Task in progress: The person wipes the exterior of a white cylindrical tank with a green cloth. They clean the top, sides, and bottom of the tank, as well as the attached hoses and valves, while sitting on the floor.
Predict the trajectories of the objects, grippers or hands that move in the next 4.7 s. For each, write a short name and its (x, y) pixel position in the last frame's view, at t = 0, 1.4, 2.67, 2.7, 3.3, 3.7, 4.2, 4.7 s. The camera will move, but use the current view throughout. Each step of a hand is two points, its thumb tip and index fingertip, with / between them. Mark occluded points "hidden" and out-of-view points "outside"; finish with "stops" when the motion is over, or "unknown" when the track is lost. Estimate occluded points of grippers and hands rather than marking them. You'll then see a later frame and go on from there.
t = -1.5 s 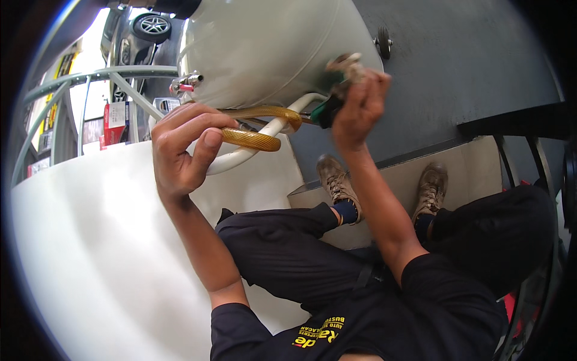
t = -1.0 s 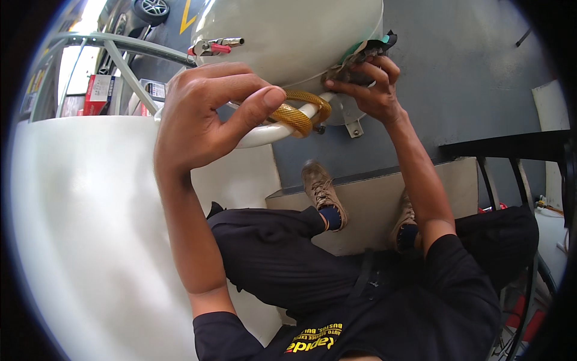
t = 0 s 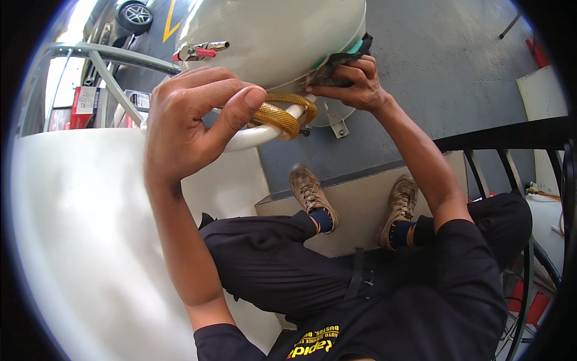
dirty green cloth: (341, 61) (305, 58) (322, 68) (316, 66) (334, 66) (345, 70) (346, 73) (300, 59)
coiled yellow hose: (279, 112) (273, 113) (266, 115) (265, 115) (261, 109) (265, 106) stops
left hand: (259, 93)/(249, 97) (249, 86)/(248, 88) (245, 90)/(241, 90) (244, 88)/(241, 89) (242, 77)/(240, 82) (243, 74)/(241, 78) (236, 77)/(238, 82) (239, 84)/(238, 87)
right hand: (321, 91)/(306, 93) (298, 90)/(283, 87) (301, 95)/(330, 59) (298, 93)/(320, 59) (297, 89)/(349, 45) (306, 84)/(362, 48) (318, 79)/(366, 57) (308, 56)/(342, 18)

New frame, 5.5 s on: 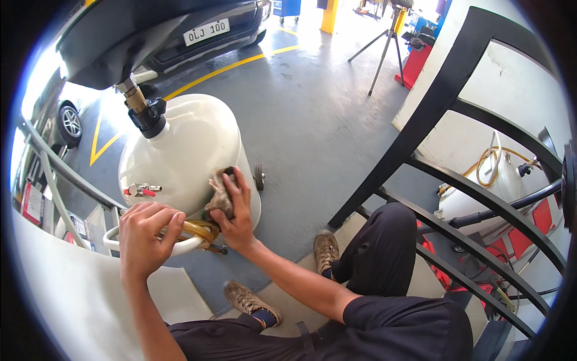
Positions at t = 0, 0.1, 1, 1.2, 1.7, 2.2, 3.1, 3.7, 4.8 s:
dirty green cloth: (221, 192) (216, 192) (198, 180) (214, 183) (213, 208) (226, 194) (219, 182) (211, 185) (218, 182)
coiled yellow hose: (197, 231) (196, 230) (179, 226) stops
left hand: (179, 213)/(176, 218) (179, 215)/(176, 218) (234, 235)/(233, 232) (217, 227)/(219, 225) (209, 226)/(201, 222) (210, 217)/(212, 216) (205, 202)/(222, 204) (203, 205)/(220, 203) (208, 200)/(228, 202)
right hand: (209, 210)/(224, 177) (206, 217)/(211, 183) (189, 212)/(188, 169) (197, 208)/(217, 173) (207, 215)/(212, 205) (212, 192)/(211, 181) (236, 178)/(230, 169) (224, 174)/(219, 165) (231, 172)/(223, 168)

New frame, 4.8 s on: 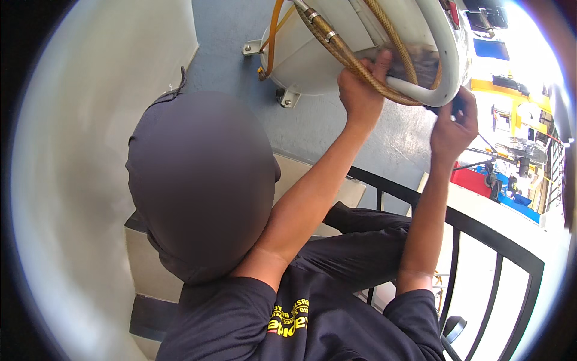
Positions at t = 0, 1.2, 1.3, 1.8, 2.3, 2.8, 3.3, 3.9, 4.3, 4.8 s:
dirty green cloth: (417, 70) (398, 54) (418, 67) (506, 112) hidden (530, 106) (505, 41) (466, 49) outside (312, 73)
white cylindrical wheeled tank: (361, 38) (361, 38) (361, 38) (362, 25) (377, 22) (386, 30) (388, 60) stops
coiled yellow hose: (365, 45) (365, 45) (365, 45) (359, 28) (376, 42) (391, 68) (413, 100) stops
left hand: (383, 56)/(381, 78) (343, 76)/(357, 93) (346, 69)/(359, 75) (425, 107)/(405, 75) (413, 82)/(426, 74) (300, 10)/(313, 5) unknown
right hand: (439, 90)/(443, 82) (404, 73)/(416, 56) (412, 78)/(427, 69) (516, 126)/(521, 127) unknown

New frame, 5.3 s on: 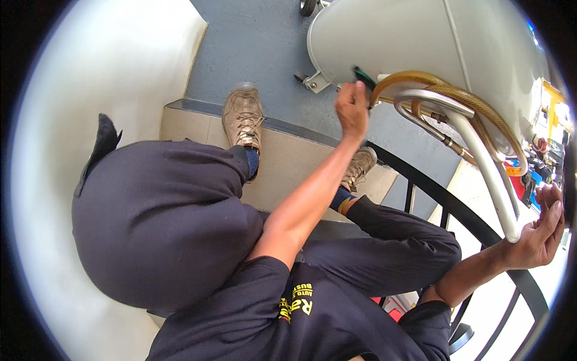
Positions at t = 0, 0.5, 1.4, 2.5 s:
dirty green cloth: (362, 79) (359, 58) (369, 50) (439, 42)
white cylindrical wheeled tank: (428, 54) (428, 54) (428, 54) (442, 55)
left hand: (358, 80)/(359, 93) (349, 73)/(360, 71) (378, 62)/(363, 50) (430, 78)/(437, 35)
right hand: (556, 208)/(556, 190) (554, 205)/(553, 187) (535, 219)/(543, 199) (485, 185)/(505, 167)

